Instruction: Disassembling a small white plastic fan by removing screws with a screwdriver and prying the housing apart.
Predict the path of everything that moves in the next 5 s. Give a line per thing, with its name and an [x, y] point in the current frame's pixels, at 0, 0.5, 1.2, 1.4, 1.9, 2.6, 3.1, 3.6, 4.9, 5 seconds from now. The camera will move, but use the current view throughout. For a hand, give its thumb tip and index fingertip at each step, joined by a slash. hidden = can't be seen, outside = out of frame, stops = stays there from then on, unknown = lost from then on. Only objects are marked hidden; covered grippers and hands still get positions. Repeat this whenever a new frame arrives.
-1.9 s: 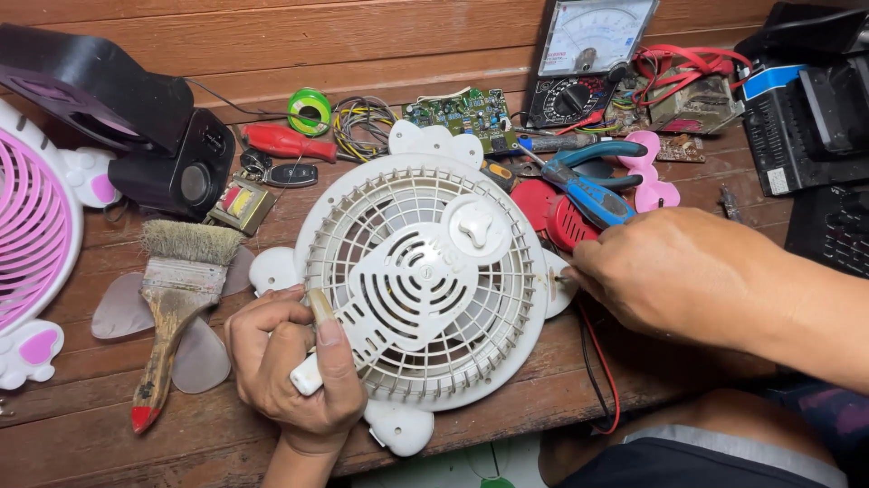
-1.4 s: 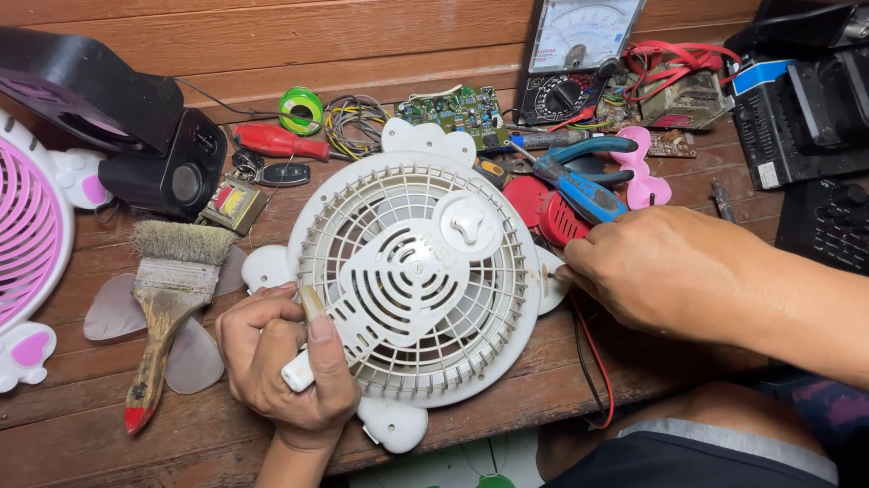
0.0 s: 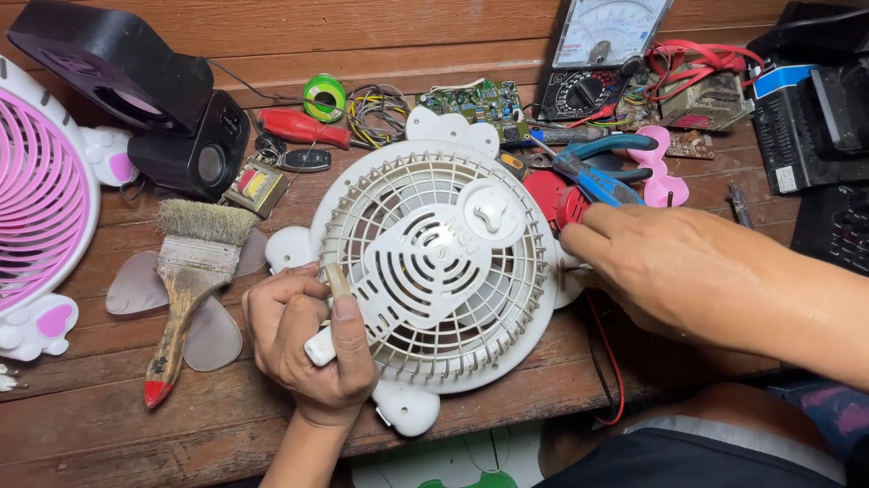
small white plastic fan: [432, 266] [435, 268] [439, 267] [440, 265] [438, 259] [417, 267] stops
thin silver precision screwdriver: [574, 267] [573, 268] [582, 267] [583, 264] [587, 248] [678, 298] [585, 296] [581, 301] [546, 303] [545, 300]
left hand: [342, 303]/[333, 328] [339, 303]/[334, 322] [338, 303]/[333, 318] [346, 308]/[335, 325] [385, 348]/[340, 337] [436, 387]/[365, 391] [445, 382]/[376, 393] [451, 377]/[383, 393] [464, 382]/[394, 396] [465, 382]/[393, 396]
right hand: [628, 265]/[609, 266] [635, 269]/[596, 260] [622, 279]/[616, 268] [614, 277]/[615, 262] [628, 259]/[640, 252] [645, 297]/[648, 287] [573, 305]/[577, 288] [567, 309]/[572, 289] [544, 309]/[581, 306] [544, 305]/[580, 302]

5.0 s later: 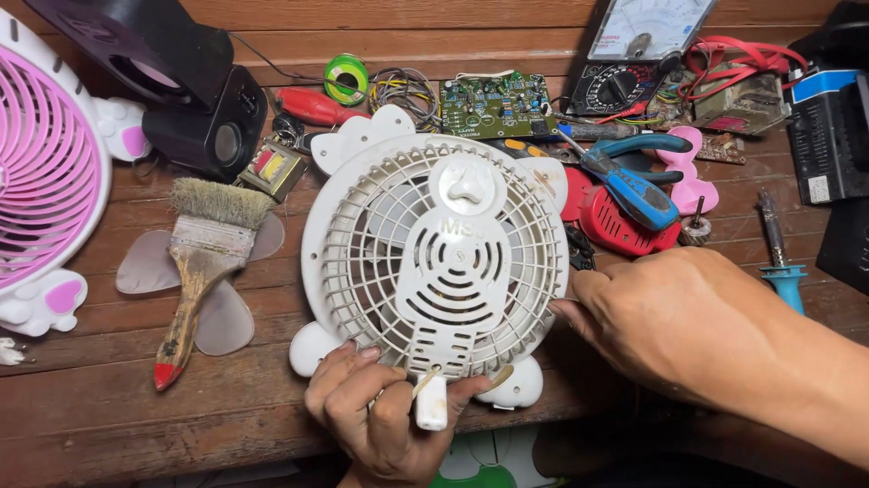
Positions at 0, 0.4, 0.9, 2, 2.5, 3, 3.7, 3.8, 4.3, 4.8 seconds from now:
right hand: [567, 305]/[605, 304] [603, 322]/[596, 320] [612, 306]/[613, 317] [599, 315]/[596, 322] [608, 300]/[608, 309] [591, 310]/[614, 304] [603, 304]/[621, 307] [608, 304]/[604, 314] [580, 315]/[616, 306] [611, 304]/[603, 310]

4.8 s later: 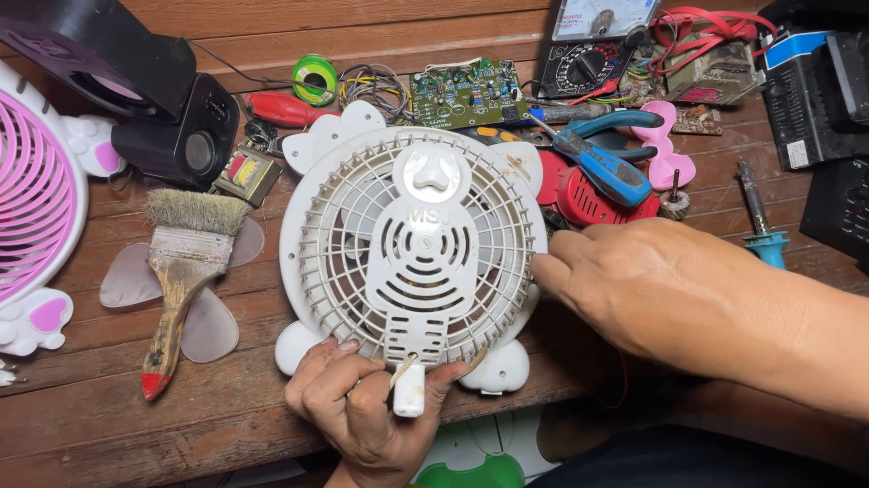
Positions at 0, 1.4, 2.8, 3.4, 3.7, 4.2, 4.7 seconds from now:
small white plastic fan: [414, 253] [417, 255] [359, 259] [341, 256] [335, 270] [352, 254] [369, 250]
thin silver precision screwdriver: hidden [611, 246] [507, 174] [585, 229] [579, 239] [573, 248] [562, 254]
left hand: [461, 368]/[389, 381] [282, 228]/[272, 221] [266, 286]/[217, 285] [273, 357]/[220, 348] [218, 379]/[210, 367] [262, 363]/[248, 335] [262, 354]/[240, 322]
right hand: [588, 283]/[580, 290] [636, 249]/[631, 256] [553, 188]/[537, 210] [599, 237]/[599, 230] [595, 246]/[600, 244] [583, 255]/[594, 261] [563, 262]/[604, 279]

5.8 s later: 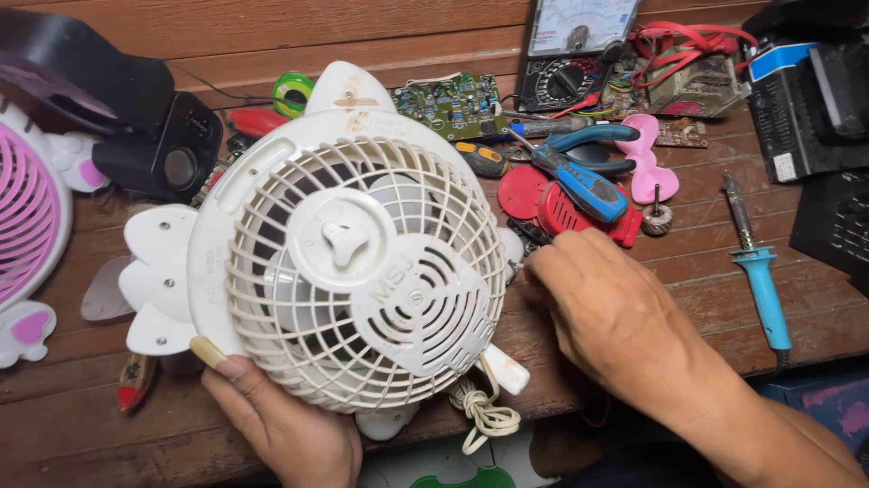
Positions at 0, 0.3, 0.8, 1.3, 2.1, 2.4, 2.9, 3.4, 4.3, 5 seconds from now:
small white plastic fan: [346, 260] [353, 244] [362, 232] [348, 240] [348, 239] [352, 241] [351, 242] [357, 247] [336, 243] [332, 224]
thin silver precision screwdriver: [521, 266] [533, 260] [536, 260] [544, 259] [543, 260] [541, 260] [549, 264] [555, 266] [581, 240] [577, 338]
left hand: [220, 363]/[210, 327] [214, 340]/[219, 302] [219, 310]/[242, 276] [215, 310]/[213, 271] [217, 315]/[209, 270] [216, 315]/[213, 271] [214, 315]/[218, 275] [213, 303]/[200, 266] [199, 311]/[191, 283] [233, 352]/[203, 328]
right hand: [541, 284]/[553, 287] [544, 268]/[578, 281] [533, 274]/[530, 243] [541, 270]/[539, 241] [537, 280]/[542, 251] [539, 281]/[544, 248] [538, 276]/[546, 241] [538, 276]/[548, 237] [594, 246]/[591, 218] [601, 347]/[596, 317]

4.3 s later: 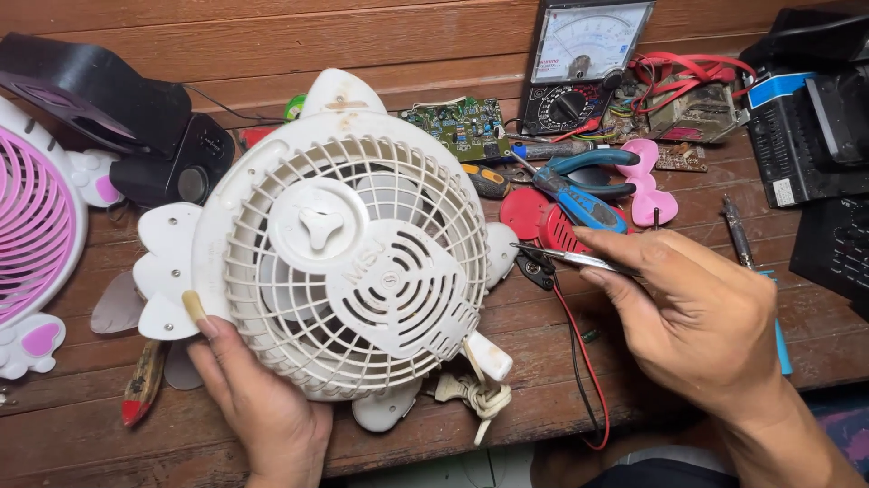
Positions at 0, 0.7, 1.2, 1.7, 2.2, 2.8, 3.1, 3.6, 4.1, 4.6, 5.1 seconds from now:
small white plastic fan: [338, 256] [335, 238] [331, 238] [337, 241] [349, 241] [355, 242] [347, 245] [350, 246] [358, 245] [365, 245] [356, 246]
thin silver precision screwdriver: [577, 259] [572, 355] [481, 367] [477, 375] [473, 367] stops
left hand: [204, 322]/[197, 293] [235, 363]/[207, 338] [242, 354]/[234, 334] [257, 358]/[230, 339] [288, 366]/[217, 353] [292, 368]/[228, 354] [288, 371]/[221, 359] [292, 370]/[221, 358] [296, 369]/[218, 360] [304, 370]/[232, 358] [297, 370]/[221, 364]
right hand: [590, 265]/[587, 237] [595, 365]/[590, 335] [495, 388]/[509, 378] [486, 393]/[502, 389] [484, 385]/[527, 395] [483, 379]/[509, 385] [496, 392]/[507, 406] [477, 384]/[514, 395] [493, 385]/[522, 396] [500, 385]/[521, 392] [493, 389]/[510, 403]

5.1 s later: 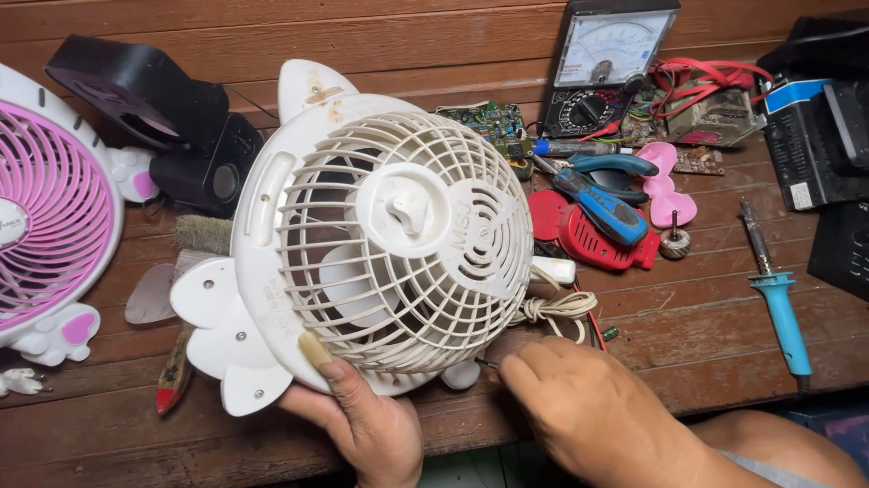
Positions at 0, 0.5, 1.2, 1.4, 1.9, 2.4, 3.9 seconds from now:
small white plastic fan: [380, 241] [377, 242] [372, 243] [372, 242] [372, 242] [370, 244] [353, 241]
thin silver precision screwdriver: [489, 363] [484, 360] [483, 364] [480, 363] [480, 361] hidden [642, 284]
left hand: [325, 357]/[251, 352] [324, 360]/[249, 347] [322, 363]/[247, 352] [322, 363]/[247, 348] [323, 363]/[251, 352] [329, 369]/[237, 357] [295, 350]/[229, 341]
right hand: [512, 381]/[528, 395] [510, 374]/[513, 395] [507, 397]/[498, 391] [516, 397]/[503, 390] [509, 392]/[500, 386] [510, 391]/[499, 390] [671, 296]/[653, 274]

